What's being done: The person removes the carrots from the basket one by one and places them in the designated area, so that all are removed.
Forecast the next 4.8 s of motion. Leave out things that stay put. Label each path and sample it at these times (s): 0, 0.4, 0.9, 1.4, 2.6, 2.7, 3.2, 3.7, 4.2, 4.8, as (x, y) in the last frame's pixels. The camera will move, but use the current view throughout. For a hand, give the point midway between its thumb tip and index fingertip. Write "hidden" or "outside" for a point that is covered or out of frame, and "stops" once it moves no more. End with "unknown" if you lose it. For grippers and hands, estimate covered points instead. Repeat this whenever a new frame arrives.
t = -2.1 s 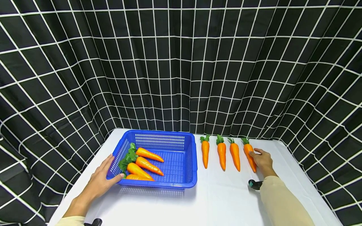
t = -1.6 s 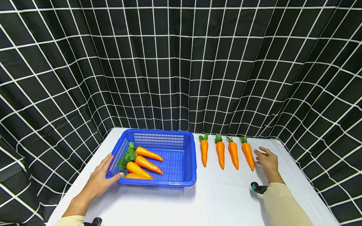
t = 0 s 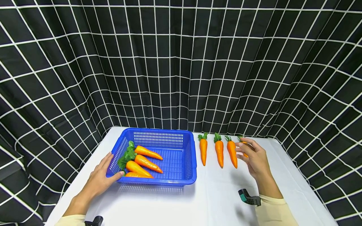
right hand: (243, 140) (228, 135) (207, 129) (190, 126) (161, 129) (159, 130) (153, 135) (149, 140) (148, 144) (146, 148)

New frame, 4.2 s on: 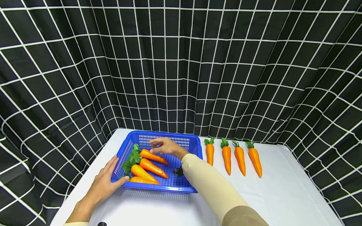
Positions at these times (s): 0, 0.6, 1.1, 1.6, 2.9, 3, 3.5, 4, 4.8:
orange carrot with green leaves: (152, 156) (152, 156) (152, 157) (151, 157) (153, 150) (155, 149) (161, 145) (169, 149) (191, 156)
right hand: (153, 148) (152, 152) (150, 156) (153, 155) (156, 147) (158, 145) (164, 141) (175, 144) (198, 151)

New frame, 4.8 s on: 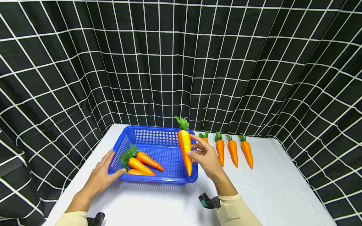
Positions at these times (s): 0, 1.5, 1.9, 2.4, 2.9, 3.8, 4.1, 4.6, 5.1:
orange carrot with green leaves: (186, 148) (210, 174) (210, 180) (209, 189) (208, 191) (210, 195) (209, 195) (208, 195) (199, 197)
right hand: (192, 144) (216, 167) (217, 173) (216, 180) (215, 182) (215, 187) (215, 187) (215, 186) (222, 176)

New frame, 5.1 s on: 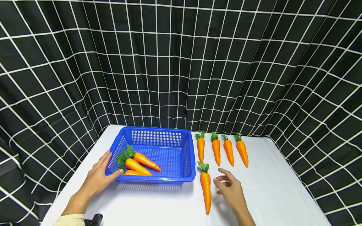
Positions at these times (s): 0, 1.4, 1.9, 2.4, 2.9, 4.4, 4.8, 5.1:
right hand: (219, 174) (194, 130) (178, 124) (166, 123) (154, 129) (143, 148) (142, 152) (142, 155)

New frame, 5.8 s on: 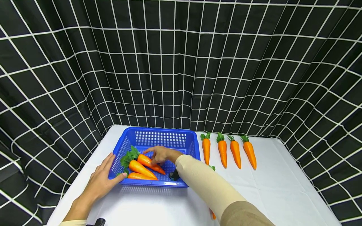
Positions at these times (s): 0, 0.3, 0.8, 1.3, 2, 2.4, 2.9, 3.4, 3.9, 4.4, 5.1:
orange carrot with green leaves: (150, 163) (150, 163) (150, 162) (149, 160) (148, 151) (150, 144) (153, 144) (160, 149) (171, 156) (184, 161) (205, 165)
right hand: (151, 161) (151, 162) (151, 160) (151, 158) (151, 148) (154, 141) (157, 140) (165, 145) (177, 152) (191, 157) (212, 162)

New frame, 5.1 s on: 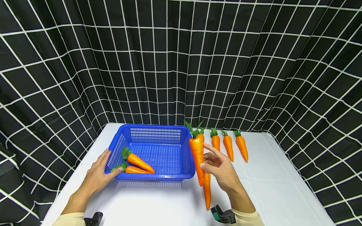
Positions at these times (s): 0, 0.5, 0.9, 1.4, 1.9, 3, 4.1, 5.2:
orange carrot with green leaves: (198, 158) (212, 161) (218, 164) (223, 169) (225, 175) (225, 184) stops
right hand: (205, 154) (219, 160) (226, 162) (230, 167) (230, 172) (231, 181) (232, 182) (241, 167)

